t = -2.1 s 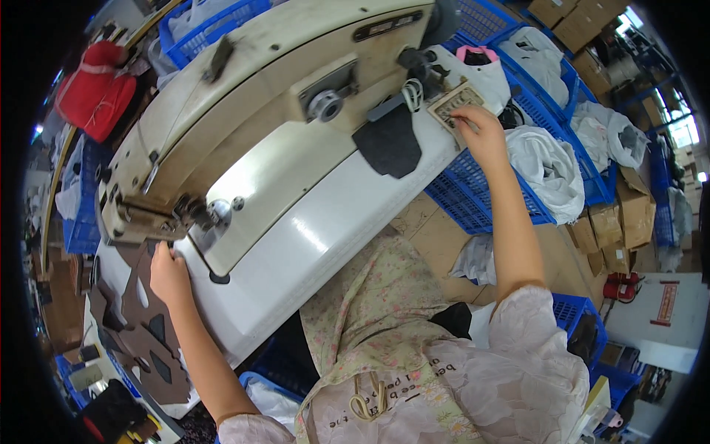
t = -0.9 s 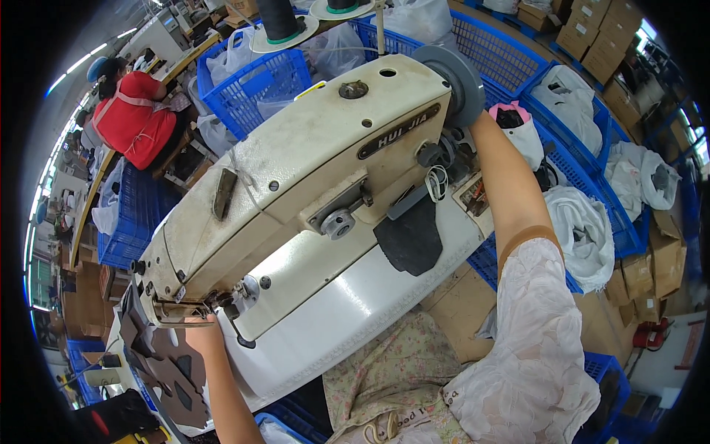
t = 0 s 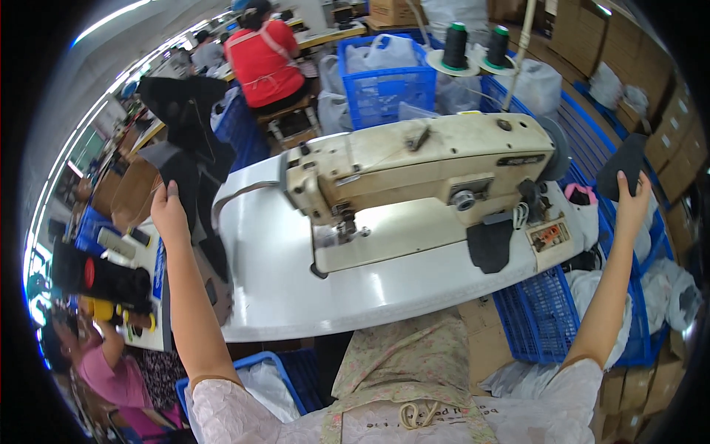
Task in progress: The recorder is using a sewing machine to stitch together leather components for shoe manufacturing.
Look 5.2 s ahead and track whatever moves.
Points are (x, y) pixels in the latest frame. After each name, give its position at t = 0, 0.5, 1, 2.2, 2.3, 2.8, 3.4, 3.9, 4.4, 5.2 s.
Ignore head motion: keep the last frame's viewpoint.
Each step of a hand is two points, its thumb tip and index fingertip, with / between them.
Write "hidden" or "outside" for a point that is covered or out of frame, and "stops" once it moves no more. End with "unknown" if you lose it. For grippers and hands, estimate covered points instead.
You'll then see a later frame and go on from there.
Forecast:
brown leather shoe upper with black panels: (194, 155) (118, 282) (368, 357) (381, 328) (379, 327) (370, 325) (368, 321) stops
black leather patch: (621, 166) (162, 285) (360, 305) (403, 289) (373, 285) (361, 261) (361, 248) stops
left hand: (174, 182)/(174, 186) (195, 319)/(173, 303) (263, 368)/(252, 340) (350, 278)/(342, 255) (349, 276)/(344, 253) (345, 275)/(349, 251) (347, 276)/(352, 252) unknown
right hand: (622, 172)/(632, 167) (189, 352)/(178, 300) (375, 316)/(381, 317) (403, 290)/(414, 295) (371, 289)/(378, 288) (360, 288)/(363, 265) (366, 277)/(362, 257) stops

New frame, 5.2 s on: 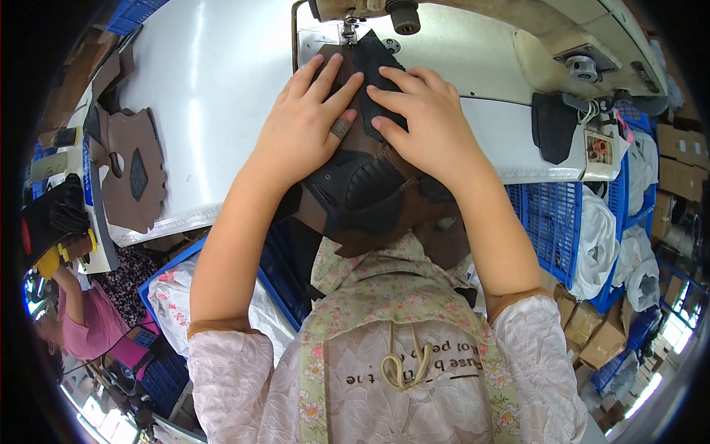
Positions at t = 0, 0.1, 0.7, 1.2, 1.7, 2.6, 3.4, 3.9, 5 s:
brown leather shoe upper with black panels: (375, 186) (373, 184) (370, 177) (369, 173) (370, 172) (369, 179) (367, 175) (373, 174) (372, 172)
left hand: (347, 111)/(360, 73) (346, 108)/(359, 72) (344, 100)/(357, 67) (345, 99)/(354, 64) (347, 102)/(352, 61) (343, 101)/(347, 61) (344, 101)/(347, 59) (337, 103)/(333, 64) (338, 95)/(325, 61)

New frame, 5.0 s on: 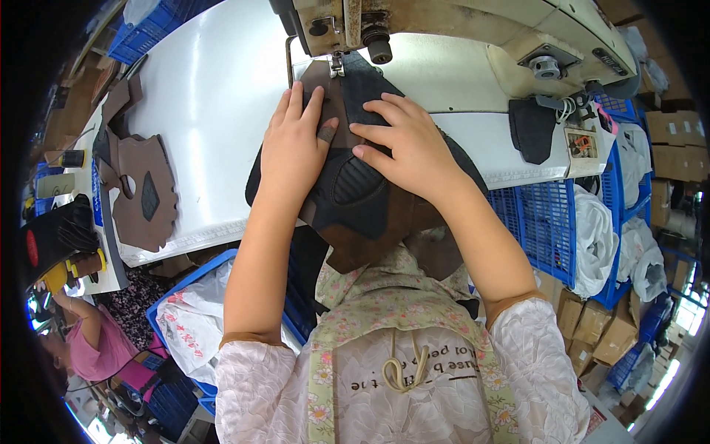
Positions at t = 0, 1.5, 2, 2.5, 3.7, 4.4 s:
brown leather shoe upper with black panels: (366, 189) (369, 170) (370, 156) (373, 146) (364, 137) (364, 106)
black leather patch: (364, 91) (360, 79) (360, 70) (359, 65) (366, 57) (374, 45)
left hand: (331, 121)/(317, 90) (324, 92)/(314, 65) (321, 78)/(313, 55) (317, 64)/(310, 56) (316, 57)/(306, 49) (312, 112)/(295, 97)
right hand: (360, 151)/(358, 129) (361, 123)/(360, 107) (364, 110)/(357, 92) (368, 95)/(357, 78) (369, 86)/(355, 69) (391, 71)/(376, 55)

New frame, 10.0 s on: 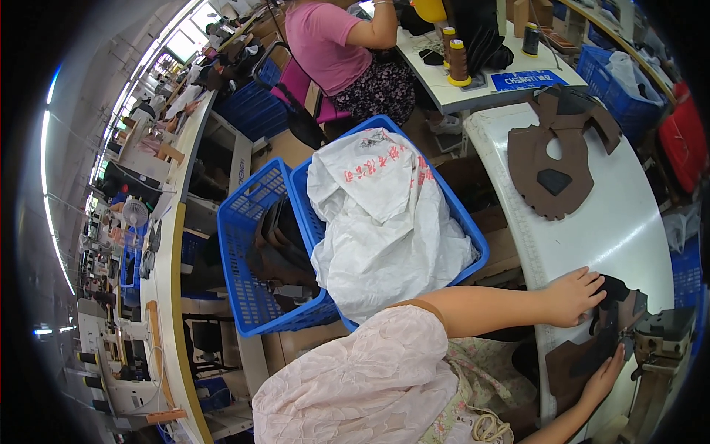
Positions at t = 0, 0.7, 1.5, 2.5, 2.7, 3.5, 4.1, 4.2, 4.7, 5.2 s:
brown leather shoe upper with black panels: (592, 346) (594, 347) (580, 355) (567, 344) (567, 339) (570, 317) (584, 308) (584, 306) (588, 307) (590, 297)
black leather patch: (627, 343) (628, 342) (624, 342) (620, 350) stops
left hand: (581, 319)/(602, 293) (582, 318)/(602, 292) (577, 303)/(599, 283) (604, 285)/(617, 275) (608, 287)/(622, 274) (616, 278)/(629, 282) (569, 366)/(607, 334) (567, 364)/(606, 334) (583, 355)/(598, 346) (572, 344)/(592, 347)
right hand: (611, 359)/(621, 344) (612, 359)/(622, 345) (607, 354)/(619, 337) (601, 353)/(611, 344) stops

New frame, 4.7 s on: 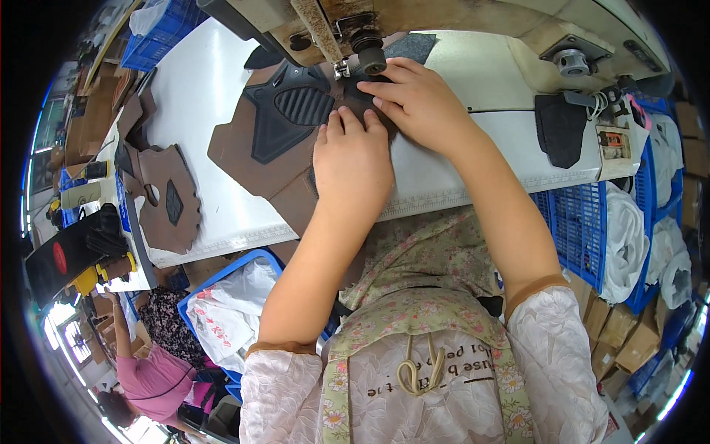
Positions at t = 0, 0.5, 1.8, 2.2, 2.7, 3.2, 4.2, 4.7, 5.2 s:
black leather patch: (394, 60) (393, 61) (389, 61) (393, 60) (391, 56) (393, 52) (390, 48) stops
left hand: (372, 140)/(365, 111) (353, 161)/(364, 123) (364, 144)/(367, 112) (363, 148)/(369, 113) (373, 139)/(371, 114) (376, 138)/(372, 115) (374, 118)/(370, 111) stops
right hand: (380, 101)/(366, 85) (381, 102)/(367, 89) (381, 93)/(366, 81) (375, 101)/(364, 81) (375, 102)/(361, 76) (376, 102)/(365, 77) (374, 88)/(368, 69) (370, 79)/(357, 59) (370, 79)/(366, 61)

